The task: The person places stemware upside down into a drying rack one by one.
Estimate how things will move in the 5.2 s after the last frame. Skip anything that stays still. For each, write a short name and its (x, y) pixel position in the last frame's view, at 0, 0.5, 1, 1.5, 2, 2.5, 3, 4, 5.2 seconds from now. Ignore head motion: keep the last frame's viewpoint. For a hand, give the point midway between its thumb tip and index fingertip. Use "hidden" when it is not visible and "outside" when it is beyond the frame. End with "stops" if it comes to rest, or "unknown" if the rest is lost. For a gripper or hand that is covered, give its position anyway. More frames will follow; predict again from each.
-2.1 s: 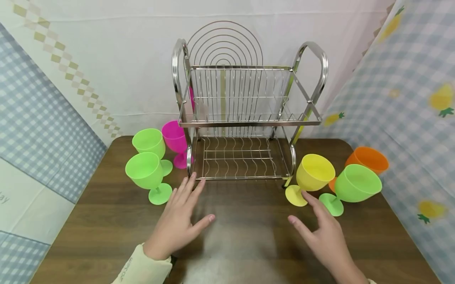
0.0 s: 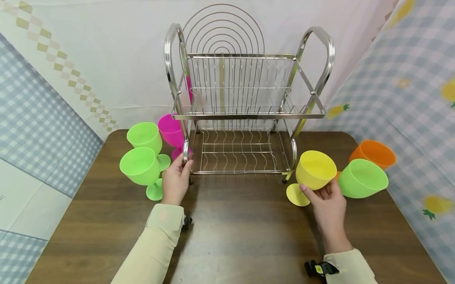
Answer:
yellow plastic goblet: (313, 175) (311, 183) (303, 184) (293, 183) (280, 184) (265, 193) (259, 197) (253, 178) (260, 183)
left hand: (193, 157) (187, 154) (195, 159) (211, 171) (225, 178) (242, 192) (246, 196) (230, 181) (237, 187)
right hand: (311, 177) (312, 183) (305, 185) (297, 186) (283, 187) (268, 195) (261, 197) (273, 193) (265, 179)

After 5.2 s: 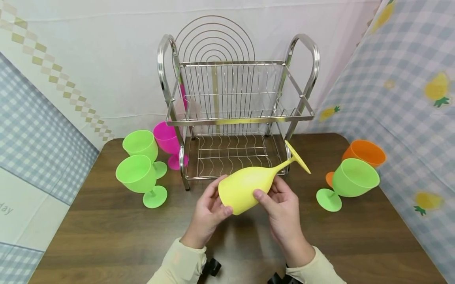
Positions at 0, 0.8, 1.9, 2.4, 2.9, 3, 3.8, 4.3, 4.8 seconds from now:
yellow plastic goblet: (254, 185) (255, 181) (262, 173) (262, 164) (259, 159) (259, 157) (262, 150) (263, 153) (264, 154)
left hand: (232, 190) (216, 183) (184, 169) stops
right hand: (259, 181) (258, 178) (261, 171) (262, 161) (260, 154) (260, 153) (264, 145) (266, 148) (267, 152)

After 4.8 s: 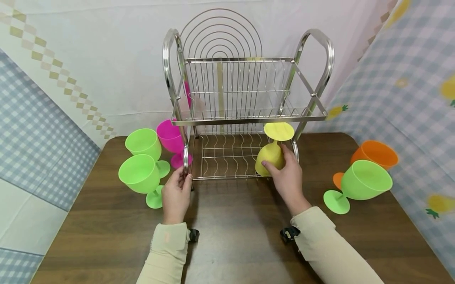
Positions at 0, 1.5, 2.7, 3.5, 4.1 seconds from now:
green plastic goblet: (360, 185) (360, 185) (363, 181) (323, 183) (289, 178)
left hand: (191, 170) (191, 170) (191, 171) (195, 166) (233, 180)
right hand: (274, 152) (362, 198) (363, 180) (324, 183) (290, 179)

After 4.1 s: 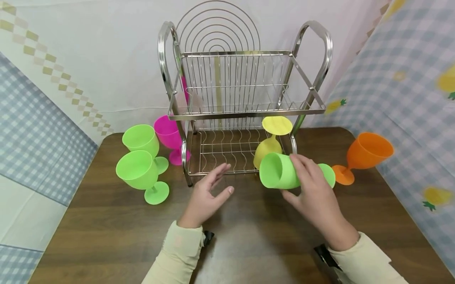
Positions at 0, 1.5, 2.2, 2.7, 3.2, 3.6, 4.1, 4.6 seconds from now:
green plastic goblet: (287, 173) (254, 168) (260, 171) (260, 172) (259, 165) (252, 153) (243, 154) (241, 153)
left hand: (231, 175) (237, 176) (239, 179) (238, 179) (203, 162) (189, 158) stops
right hand: (288, 174) (263, 178) (270, 167) (267, 168) (264, 164) (254, 153) (246, 150) (244, 149)

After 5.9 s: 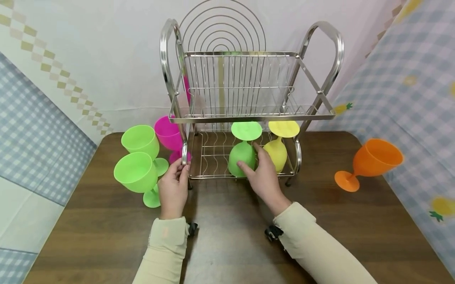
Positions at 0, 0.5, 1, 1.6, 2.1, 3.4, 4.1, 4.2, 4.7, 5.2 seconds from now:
orange plastic goblet: (370, 163) (370, 163) (370, 163) (370, 163) (370, 163) (356, 168) (326, 176) (319, 177) (287, 187) (273, 194)
left hand: (189, 162) (189, 162) (190, 162) (190, 163) (190, 163) (186, 161) (192, 159) (197, 160) (231, 178) (247, 193)
right hand: (248, 152) (271, 161) (306, 173) (357, 177) (377, 169) (355, 167) (327, 177) (321, 177) (290, 188) (274, 193)

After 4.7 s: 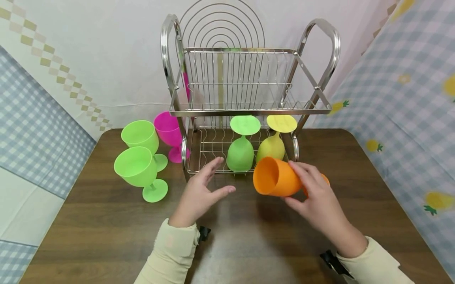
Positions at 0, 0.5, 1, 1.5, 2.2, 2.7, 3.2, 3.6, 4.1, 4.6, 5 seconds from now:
orange plastic goblet: (285, 179) (271, 186) (264, 188) (267, 179) (270, 181) (269, 179) (252, 171) (233, 164) (222, 158) (217, 154) (215, 151)
left hand: (230, 172) (246, 186) (248, 187) (246, 183) (248, 184) (248, 184) (235, 175) (222, 169) (202, 159) (187, 157) (190, 160)
right hand: (288, 182) (272, 186) (265, 189) (281, 194) (278, 178) (275, 177) (255, 171) (233, 162) (222, 154) (218, 150) (217, 147)

